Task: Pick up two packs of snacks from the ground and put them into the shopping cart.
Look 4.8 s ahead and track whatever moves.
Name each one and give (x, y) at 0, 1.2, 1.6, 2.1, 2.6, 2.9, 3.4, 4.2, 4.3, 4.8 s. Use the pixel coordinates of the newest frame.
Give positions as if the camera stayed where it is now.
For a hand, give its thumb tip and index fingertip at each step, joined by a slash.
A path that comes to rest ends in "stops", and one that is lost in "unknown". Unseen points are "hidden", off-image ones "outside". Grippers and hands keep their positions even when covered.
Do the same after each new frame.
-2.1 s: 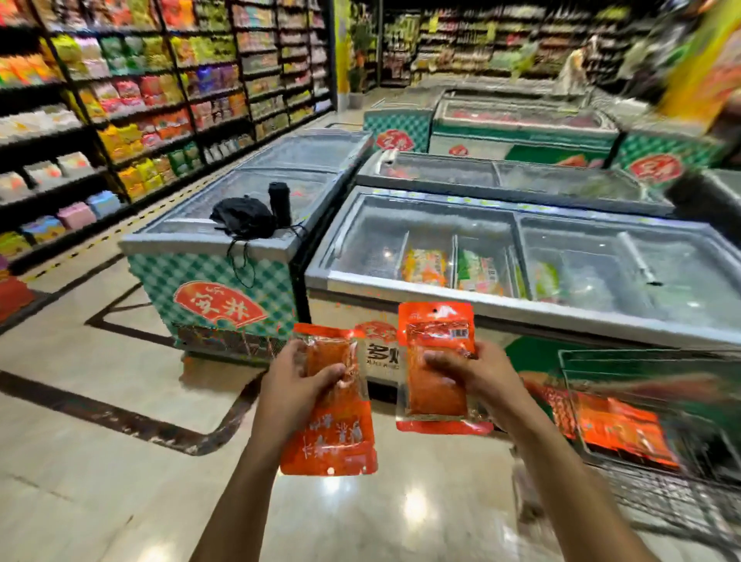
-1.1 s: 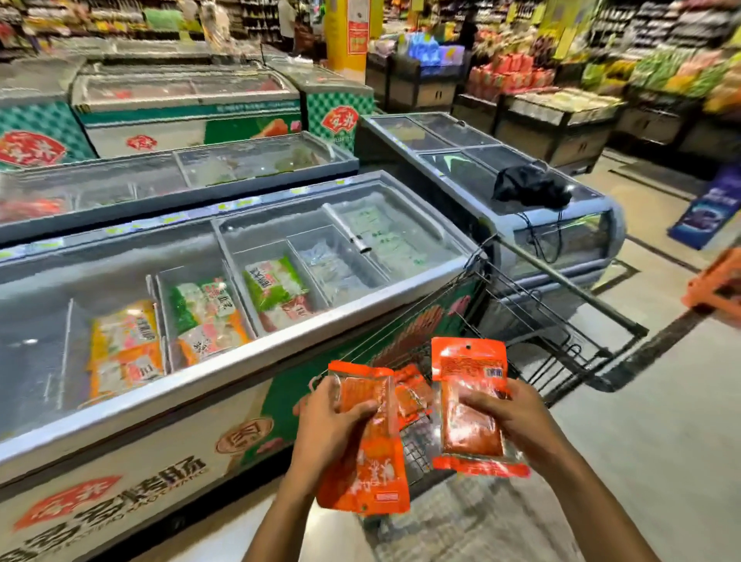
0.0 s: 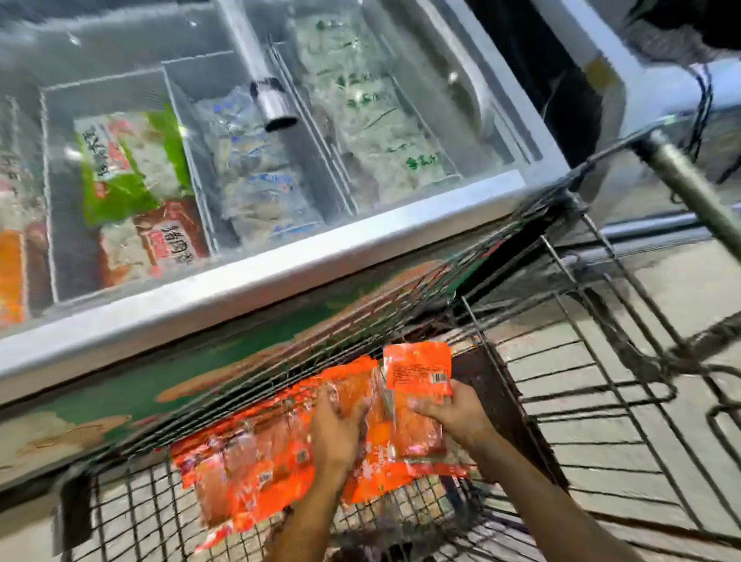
orange snack pack: (368, 426) (397, 499) (391, 500) (390, 508) (390, 508) hidden hidden hidden hidden hidden
orange snack pack: (419, 409) (428, 486) (427, 486) (429, 490) (429, 490) hidden hidden hidden hidden hidden
left hand: (373, 392)/(334, 380) (393, 480)/(369, 481) (375, 500)/(351, 480) (350, 503)/(314, 480) unknown
right hand: (412, 409)/(417, 395) (424, 480)/(438, 461) (444, 467)/(442, 466) (416, 476)/(421, 451) unknown

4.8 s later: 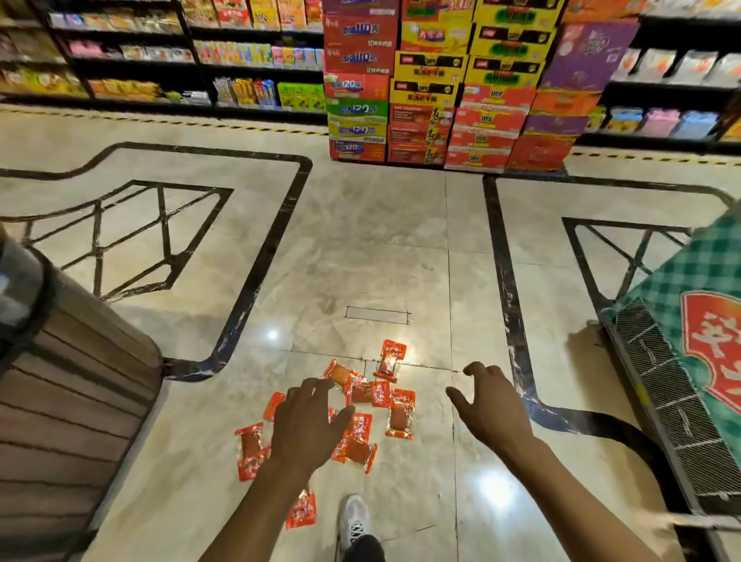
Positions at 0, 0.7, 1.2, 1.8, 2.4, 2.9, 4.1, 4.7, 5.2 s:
orange snack pack: (369, 393) (369, 393) (373, 401) (387, 375) (441, 255) (619, 307) hidden hidden hidden
orange snack pack: (401, 414) (401, 414) (397, 414) (423, 399) (500, 274) outside hidden hidden hidden
left hand: (354, 402)/(334, 380) (365, 395)/(369, 379) (375, 402)/(374, 392) (388, 369)/(383, 365) (455, 255)/(443, 245) (659, 301)/(646, 266) unknown
right hand: (447, 386)/(464, 369) (403, 405)/(418, 402) (390, 411)/(404, 408) (421, 391)/(433, 391) (498, 262)/(523, 259) outside unknown

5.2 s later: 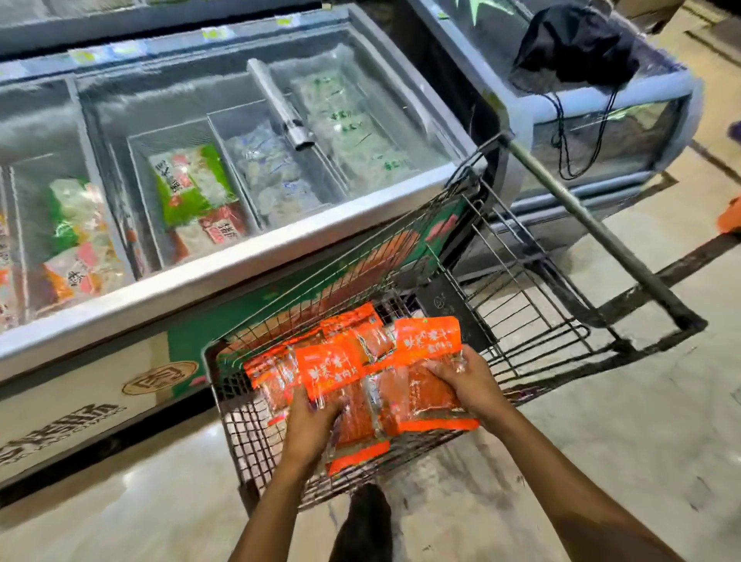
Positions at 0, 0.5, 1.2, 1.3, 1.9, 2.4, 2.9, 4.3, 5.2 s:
orange snack pack: (343, 402) (365, 402) (364, 407) (365, 407) (365, 407) hidden hidden hidden hidden
orange snack pack: (430, 374) (393, 383) (394, 392) (393, 393) (393, 393) hidden hidden hidden hidden
left hand: (352, 393)/(328, 385) (369, 400)/(354, 388) (345, 407)/(334, 398) (346, 402)/(332, 392) (292, 404)/(235, 412) unknown
right hand: (426, 366)/(432, 353) (387, 378)/(392, 369) (406, 378)/(407, 377) (404, 368)/(405, 363) (335, 363)/(352, 327) unknown

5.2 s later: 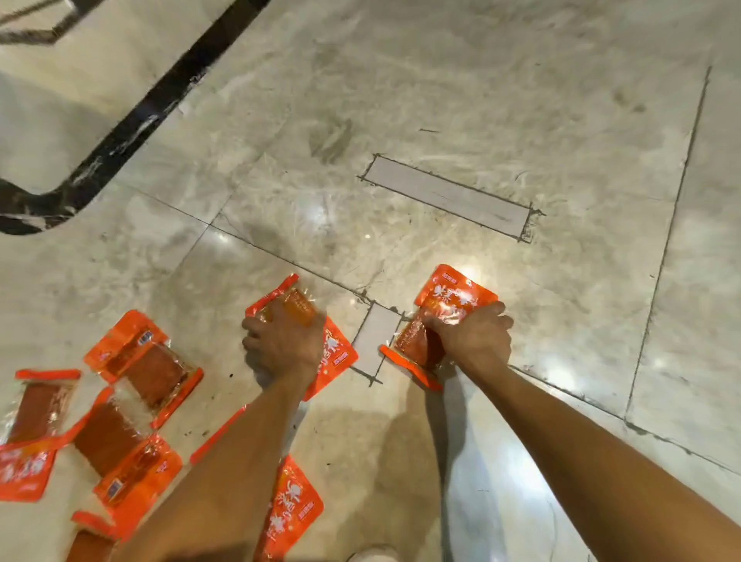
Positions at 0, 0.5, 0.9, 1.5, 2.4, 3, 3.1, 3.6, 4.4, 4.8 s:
orange snack pack with yellow contents: (303, 334) (330, 373) outside hidden hidden hidden hidden hidden hidden hidden
orange snack pack: (437, 324) (452, 368) outside hidden hidden hidden hidden hidden hidden hidden
left hand: (327, 315)/(282, 314) (337, 355)/(289, 329) outside/(248, 412) unknown
right hand: (424, 314)/(486, 314) (439, 364)/(459, 349) outside unknown

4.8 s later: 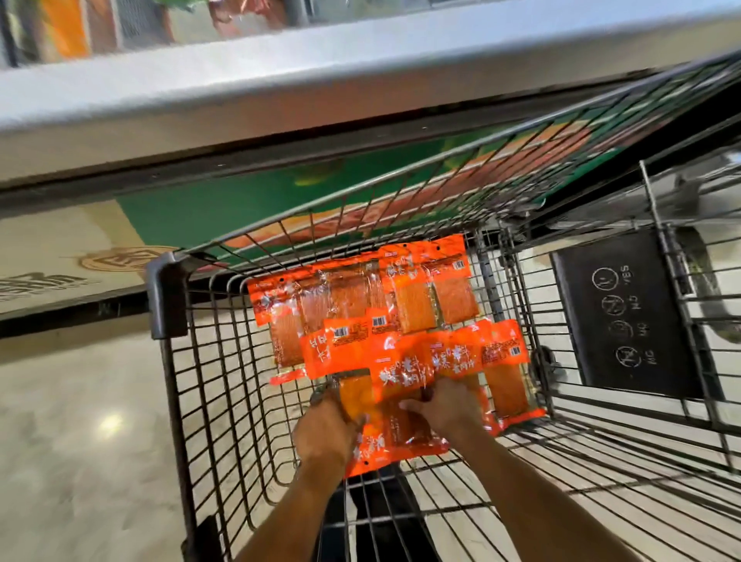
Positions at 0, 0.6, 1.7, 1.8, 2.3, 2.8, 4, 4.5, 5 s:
orange snack pack with yellow contents: (362, 417) (348, 466) hidden hidden hidden hidden hidden hidden hidden
orange snack pack: (410, 402) (411, 440) hidden hidden hidden hidden hidden hidden hidden
left hand: (370, 412)/(345, 410) (316, 401)/(275, 371) unknown
right hand: (400, 405)/(421, 395) (422, 388)/(449, 372) unknown

